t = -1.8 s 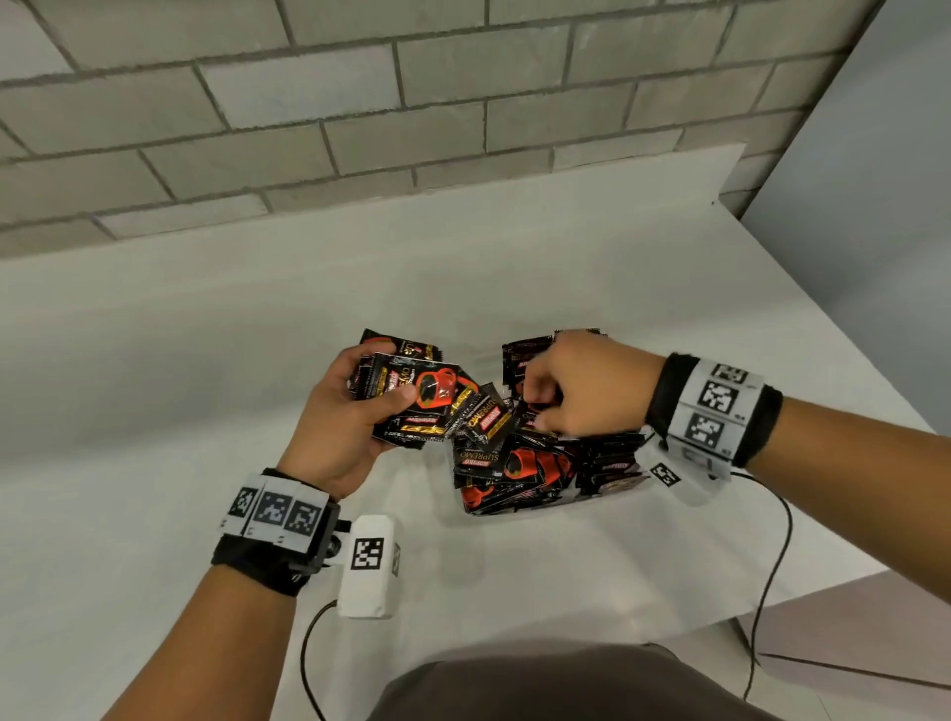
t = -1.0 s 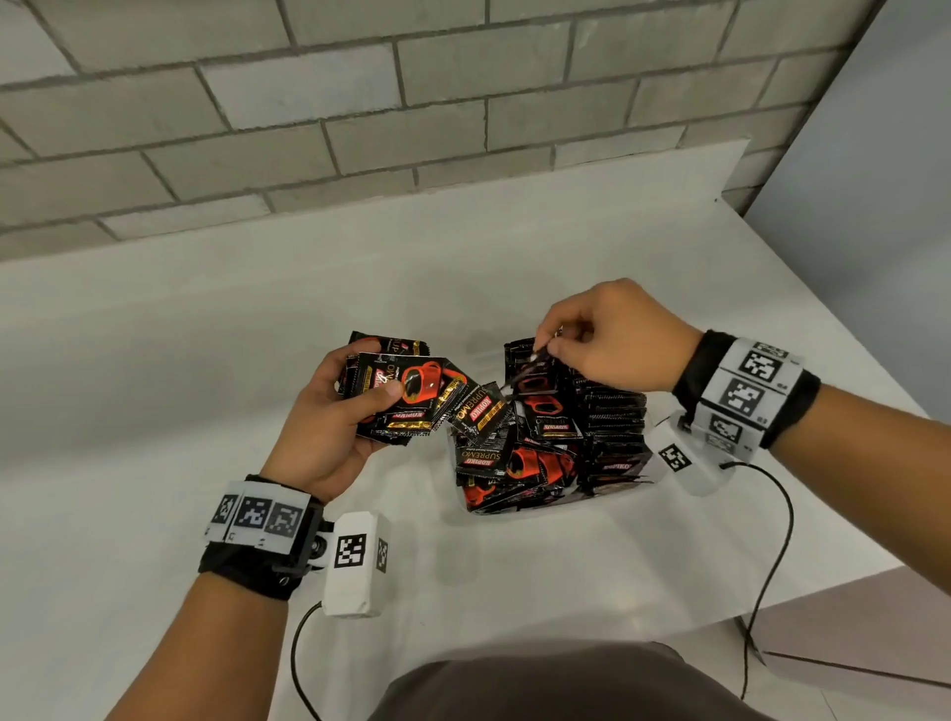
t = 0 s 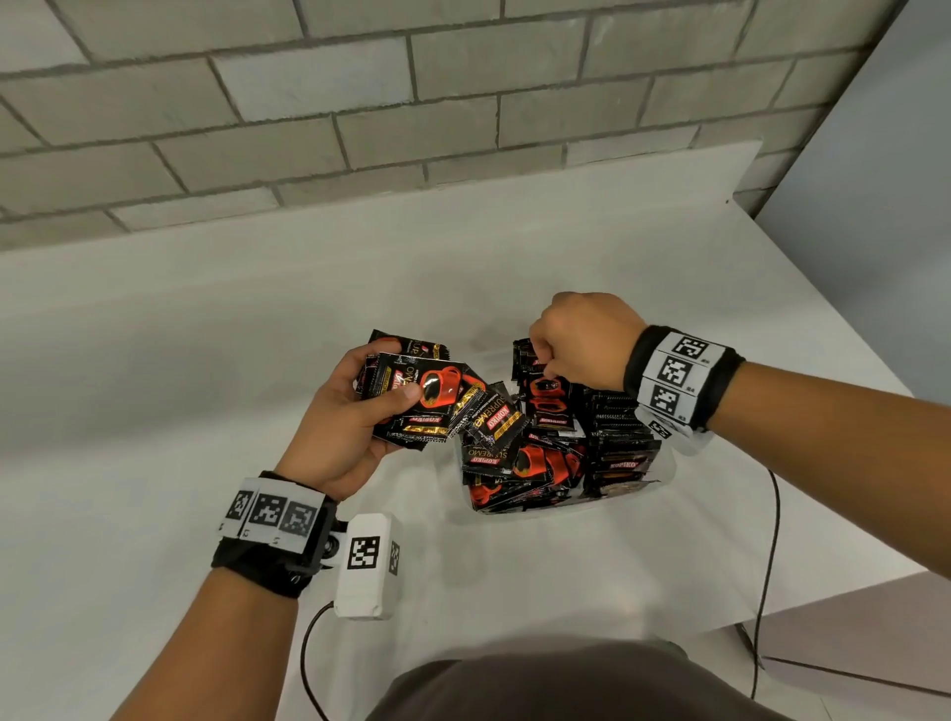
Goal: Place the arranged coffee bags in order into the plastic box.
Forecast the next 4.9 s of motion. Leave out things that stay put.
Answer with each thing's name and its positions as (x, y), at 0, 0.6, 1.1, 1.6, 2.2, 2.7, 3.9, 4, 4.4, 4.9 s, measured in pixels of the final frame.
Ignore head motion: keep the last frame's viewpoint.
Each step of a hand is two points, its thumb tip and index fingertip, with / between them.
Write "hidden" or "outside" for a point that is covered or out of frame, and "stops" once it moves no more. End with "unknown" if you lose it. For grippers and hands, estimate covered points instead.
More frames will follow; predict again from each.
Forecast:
bunch of black and red coffee sachets: (416, 391) (411, 391) (414, 391) (412, 390) (426, 370) (400, 379) (452, 381) (458, 379) (449, 385) (431, 391)
black and red coffee sachet: (551, 413) (545, 417) (543, 399) (542, 379) hidden hidden hidden hidden hidden hidden
black and red coffee sachet: hidden hidden hidden hidden (487, 374) (539, 340) hidden hidden hidden hidden
black and red coffee sachet: hidden hidden hidden hidden hidden (403, 370) (464, 376) (476, 372) (532, 321) (559, 334)
left hand: (414, 392)/(405, 347) (412, 392)/(400, 347) (413, 392)/(401, 346) (410, 391)/(399, 346) (425, 371)/(414, 325) (400, 377)/(383, 334) (455, 383)/(443, 334) (464, 377)/(453, 330) (454, 394)/(439, 341) (442, 400)/(427, 350)
right hand: (550, 366)/(548, 359) (554, 404)/(544, 406) (541, 372)/(556, 371) (549, 364)/(557, 360) (493, 381)/(495, 339) (570, 331)/(531, 323) (500, 347)/(504, 341) (488, 385)/(488, 348) (543, 343)/(546, 332) (559, 325)/(558, 327)

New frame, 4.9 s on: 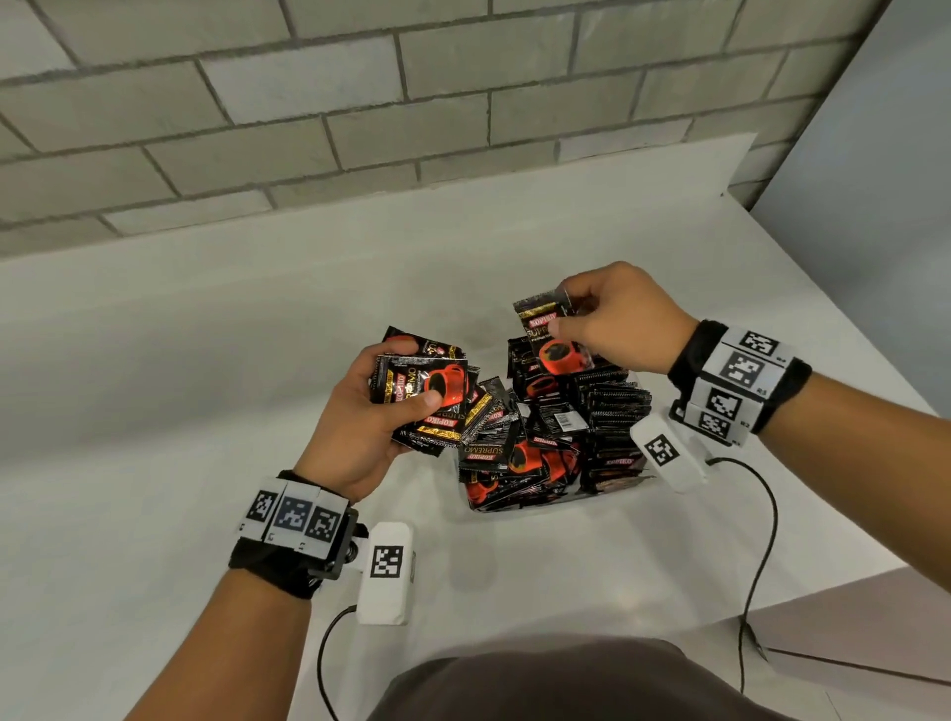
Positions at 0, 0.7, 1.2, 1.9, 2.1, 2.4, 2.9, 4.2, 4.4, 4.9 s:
bunch of black and red coffee sachets: (425, 391) (429, 392) (481, 399) (459, 392) (422, 383) (425, 384) (426, 385) (459, 379) (461, 377) (440, 371)
black and red coffee sachet: (553, 332) (548, 384) hidden hidden hidden hidden hidden hidden hidden hidden
black and red coffee sachet: (425, 382) (428, 383) (482, 384) (535, 328) (563, 311) (544, 367) (537, 374) hidden hidden hidden
black and red coffee sachet: hidden hidden hidden hidden hidden hidden hidden (515, 358) (512, 361) (530, 324)
left hand: (437, 400)/(421, 349) (441, 402)/(427, 351) (490, 418)/(479, 347) (470, 421)/(444, 324) (438, 409)/(411, 320) (439, 412)/(413, 325) (441, 413)/(415, 328) (482, 399)/(455, 321) (494, 395)/(460, 316) (450, 371)/(424, 312)
right hand: (552, 322)/(551, 324) (551, 363)/(555, 357) (498, 386)/(484, 344) (532, 332)/(530, 326) (554, 317)/(553, 308) (554, 368)/(552, 361) (542, 358)/(532, 353) (521, 360)/(517, 334) (515, 366)/(503, 331) (538, 330)/(526, 301)

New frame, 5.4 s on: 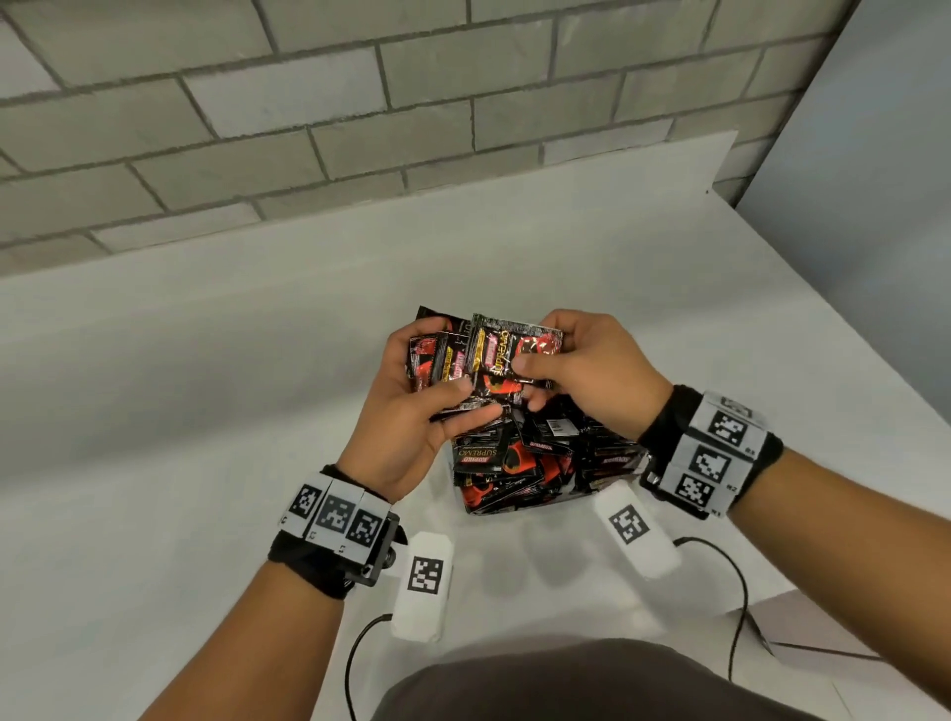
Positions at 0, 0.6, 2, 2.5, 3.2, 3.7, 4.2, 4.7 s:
bunch of black and red coffee sachets: (446, 361) (438, 376) (439, 395) (453, 376) (419, 383) (424, 388) (478, 429) (517, 444)
black and red coffee sachet: (514, 354) (550, 339) (544, 389) hidden hidden hidden hidden hidden
black and red coffee sachet: hidden (455, 387) (453, 407) (479, 388) (538, 404) (549, 360) (548, 370) (559, 321)
left hand: (468, 388)/(453, 326) (448, 392)/(439, 338) (446, 411)/(440, 355) (469, 395)/(457, 336) (436, 397)/(417, 343) (440, 402)/(423, 348) (477, 448)/(503, 389) (493, 448)/(517, 419)
right hand: (514, 366)/(528, 358) (546, 365)/(551, 327) (546, 383)/(548, 366) (522, 352)/(519, 345) (537, 376)/(537, 372) (560, 327)/(565, 323) (554, 350)/(564, 346) (582, 306)/(596, 301)

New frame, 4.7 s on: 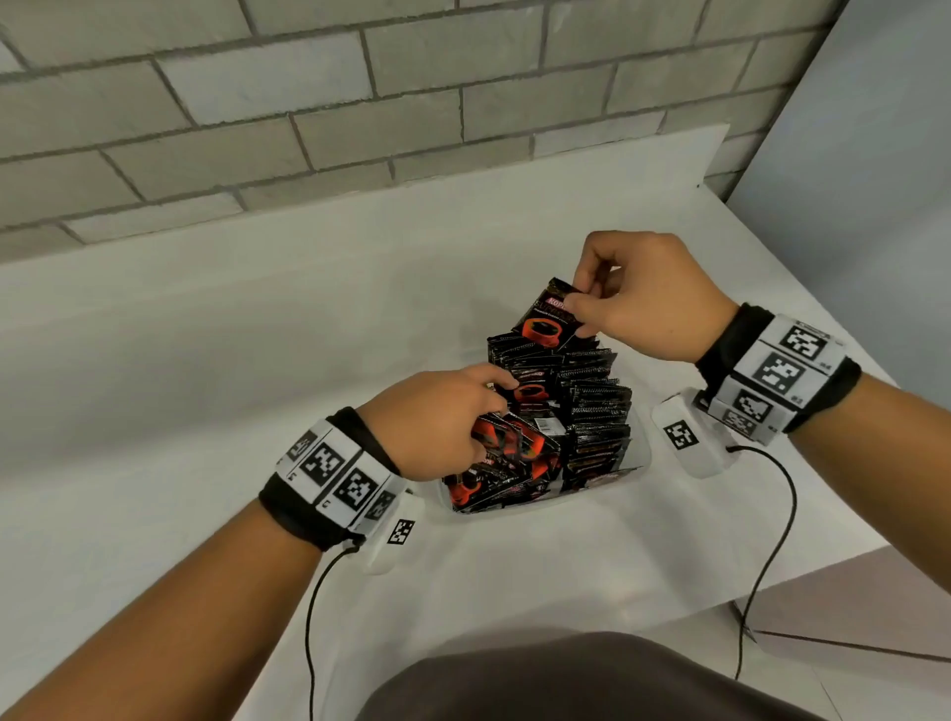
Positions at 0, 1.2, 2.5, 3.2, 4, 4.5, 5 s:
bunch of black and red coffee sachets: (505, 442) (441, 401) (450, 388) (384, 368) (382, 368) (389, 372) (397, 378)
black and red coffee sachet: hidden hidden (484, 365) (539, 423) hidden hidden hidden
black and red coffee sachet: hidden hidden hidden hidden (603, 468) (537, 391) (534, 391)
left hand: (481, 447)/(506, 417) (427, 413)/(450, 379) (466, 396)/(460, 343) (384, 376)/(369, 326) (382, 379)/(367, 327) (388, 382)/(376, 331) (399, 387)/(386, 336)
right hand: (571, 302)/(585, 297) (529, 472)/(561, 419) (502, 334)/(487, 316) (548, 397)/(544, 392) (551, 436)/(523, 450) (545, 365)/(510, 357) (552, 373)/(545, 371)

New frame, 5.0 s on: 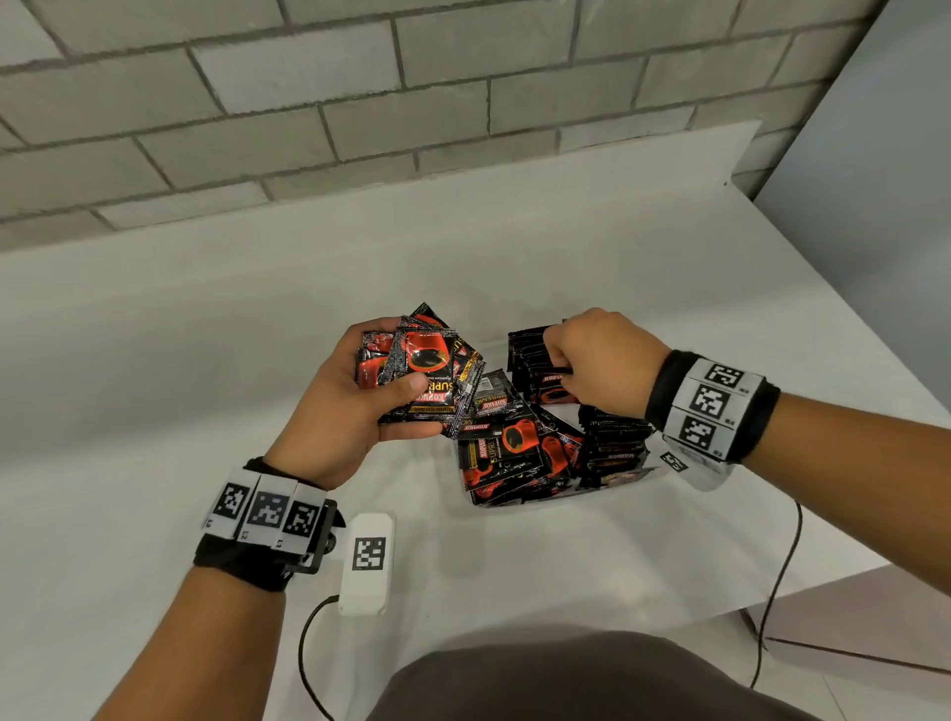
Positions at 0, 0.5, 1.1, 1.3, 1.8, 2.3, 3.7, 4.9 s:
bunch of black and red coffee sachets: (421, 370) (425, 373) (427, 375) (425, 375) (452, 372) (488, 374) (563, 361) (638, 349)
small stack of black and red coffee sachets: (513, 450) (513, 450) (513, 450) (513, 450) (513, 450) (513, 450) (513, 450) (548, 456)
left hand: (423, 379)/(410, 328) (427, 384)/(416, 332) (429, 388)/(418, 334) (426, 388)/(414, 333) (458, 384)/(448, 330) (488, 392)/(479, 338) (548, 386)/(543, 323) (510, 458)/(559, 431)
right hand: (574, 369)/(567, 368) (549, 368)/(559, 375) (553, 359)/(560, 357) (560, 356)/(561, 351) (520, 341)/(533, 343) (536, 364)/(528, 325) (553, 353)/(556, 324) (630, 327)/(642, 308)

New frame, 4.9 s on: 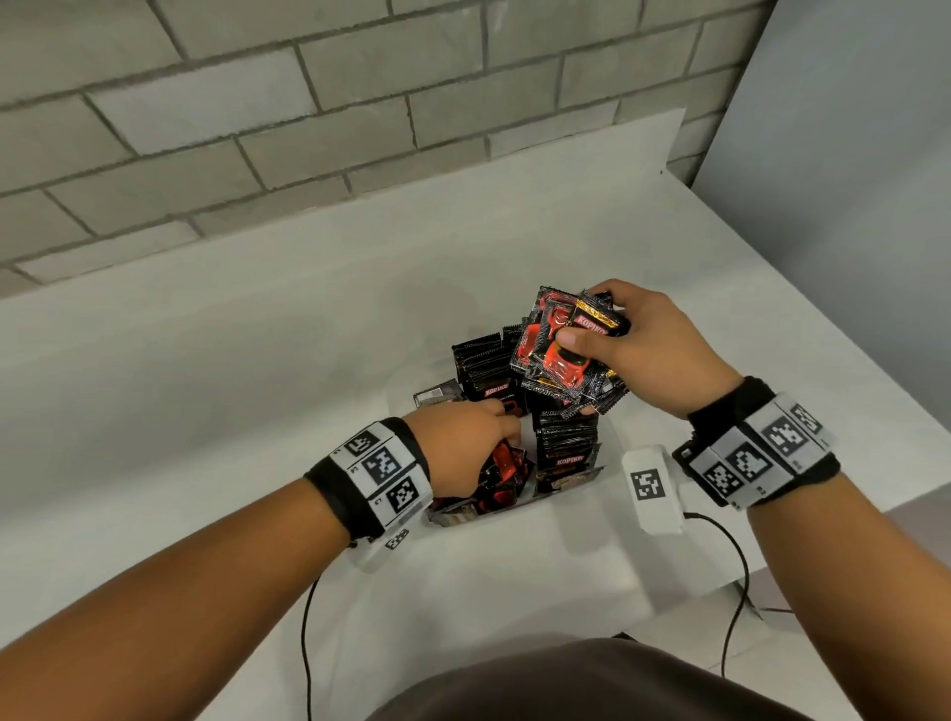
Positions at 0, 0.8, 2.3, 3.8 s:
bunch of black and red coffee sachets: (571, 351) (577, 347) (568, 357) (446, 390)
small stack of black and red coffee sachets: (502, 465) (468, 464) (448, 417) hidden
left hand: (464, 472)/(513, 438) (452, 475)/(471, 471) (426, 401)/(424, 391) (440, 357)/(469, 362)
right hand: (559, 331)/(571, 309) (563, 329)/(577, 307) (554, 339)/(566, 317) (440, 355)/(436, 329)

